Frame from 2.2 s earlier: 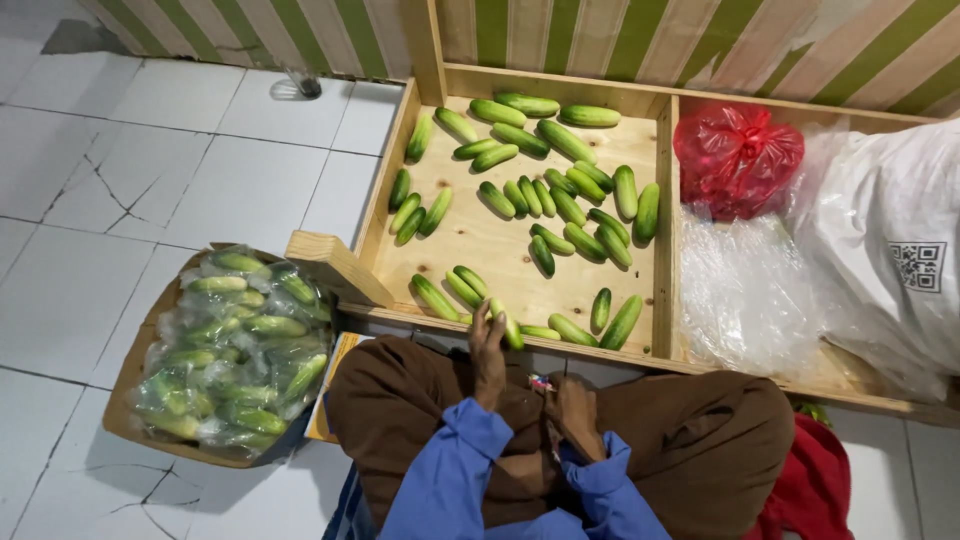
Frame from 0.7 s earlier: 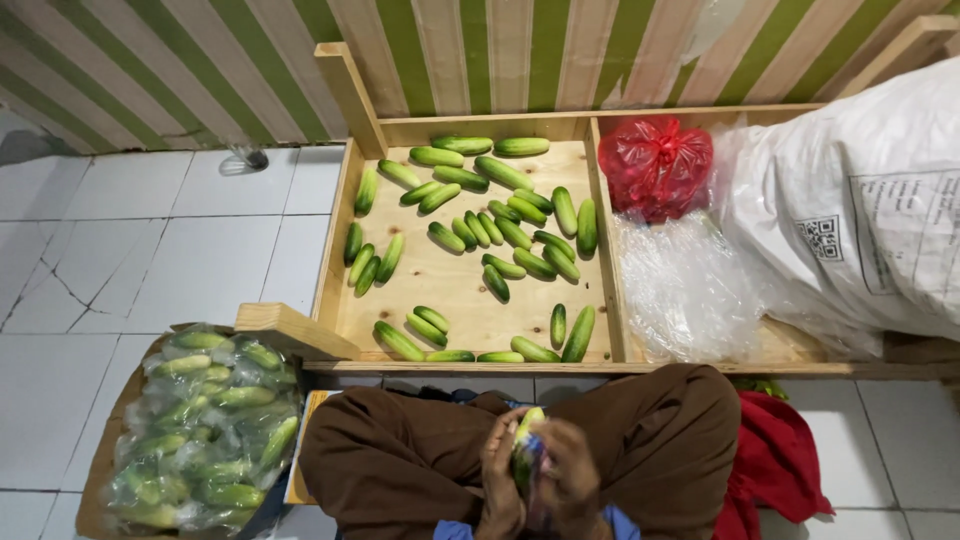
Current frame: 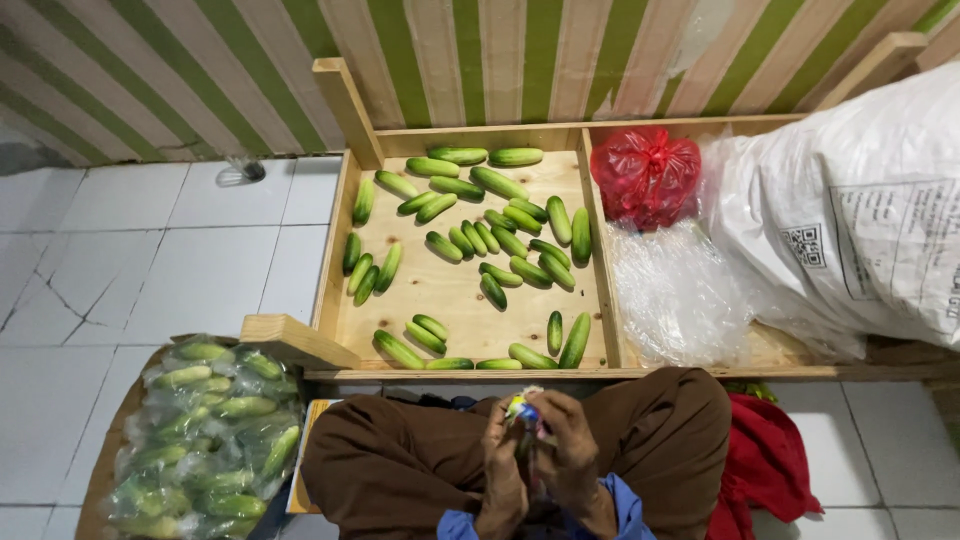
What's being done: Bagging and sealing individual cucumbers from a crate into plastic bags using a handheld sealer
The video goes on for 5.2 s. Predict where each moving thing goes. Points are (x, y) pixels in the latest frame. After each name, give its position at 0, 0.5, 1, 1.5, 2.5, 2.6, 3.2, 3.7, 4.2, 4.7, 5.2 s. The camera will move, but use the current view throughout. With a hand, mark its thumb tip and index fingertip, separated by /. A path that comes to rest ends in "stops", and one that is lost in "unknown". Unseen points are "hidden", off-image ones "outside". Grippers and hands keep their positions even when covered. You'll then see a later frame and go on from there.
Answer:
pale green cucumber: (519, 415) (508, 412) (471, 386) (523, 356) (630, 325) (632, 325) (612, 326) (541, 348) (486, 358) (480, 347) (482, 348)
colorful patterned cloth: (530, 424) (534, 444) (502, 421) (524, 411) stops
small clear plastic bag: hidden hidden hidden hidden hidden hidden (653, 280) (587, 345) (488, 318) (457, 308) (464, 312)
left hand: (526, 416)/(518, 397) (511, 418)/(509, 397) (456, 377)/(473, 378) (520, 336)/(527, 342) (637, 316)/(631, 322) (640, 316)/(634, 322) (615, 325)/(624, 313) (527, 312)/(557, 330) (475, 328)/(485, 331) (458, 329)/(467, 326) (467, 328)/(476, 329)
right hand: (537, 426)/(532, 399) (528, 390)/(524, 379) (521, 397)/(520, 387) (585, 362)/(588, 350) (702, 313)/(704, 308) (705, 313)/(704, 310) (694, 291)/(681, 279) (621, 308)/(603, 288) (551, 296)/(554, 276) (483, 360)/(486, 352) (487, 375)/(484, 365)

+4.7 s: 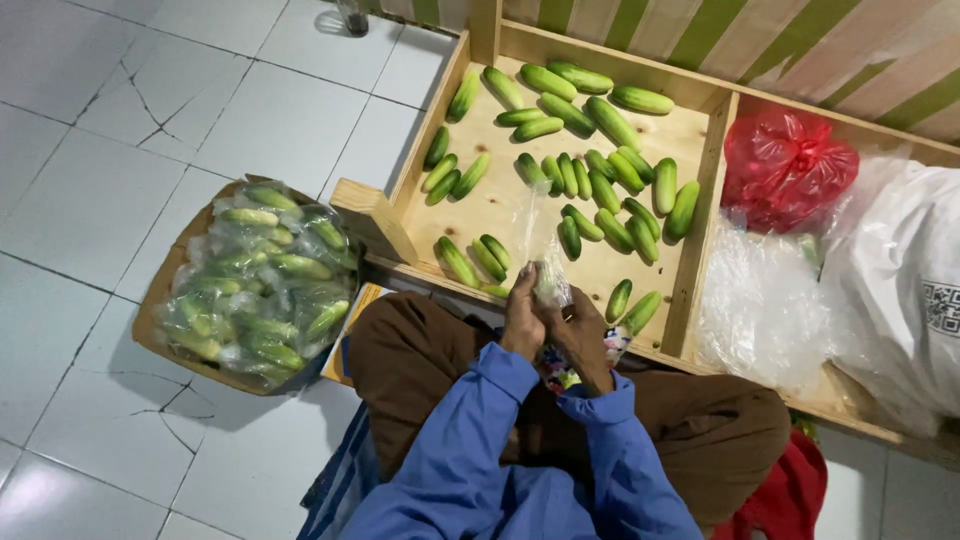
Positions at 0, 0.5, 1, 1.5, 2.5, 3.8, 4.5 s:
pale green cucumber: (550, 287) (554, 289) (570, 311) (556, 304) (567, 314) (563, 298) (590, 317)
small clear plastic bag: (538, 240) (546, 247) (504, 237) (521, 238) (544, 278) (561, 293) (587, 297)
left hand: (534, 261)/(542, 262) (544, 263)/(552, 268) (499, 245)/(507, 251) (522, 252)/(522, 257) (564, 283)/(556, 287) (549, 285)/(546, 280) (574, 279)/(563, 293)
right hand: (553, 301)/(557, 295) (553, 317)/(552, 306) (564, 326)/(572, 304) (546, 317)/(565, 302) (560, 321)/(589, 302) (575, 283)/(590, 307) (613, 298)/(609, 283)

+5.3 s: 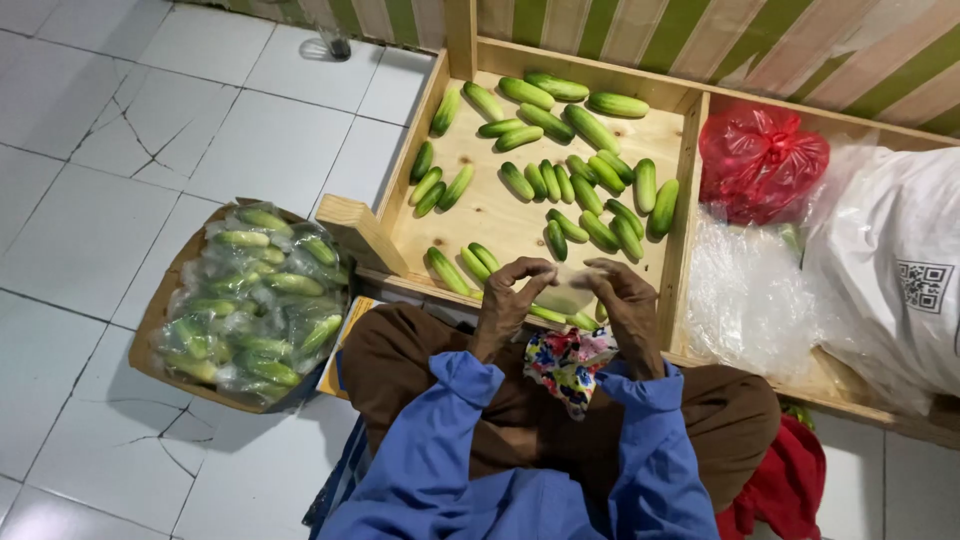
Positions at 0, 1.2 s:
right hand: (586, 277)/(584, 268) (567, 287)/(568, 279)

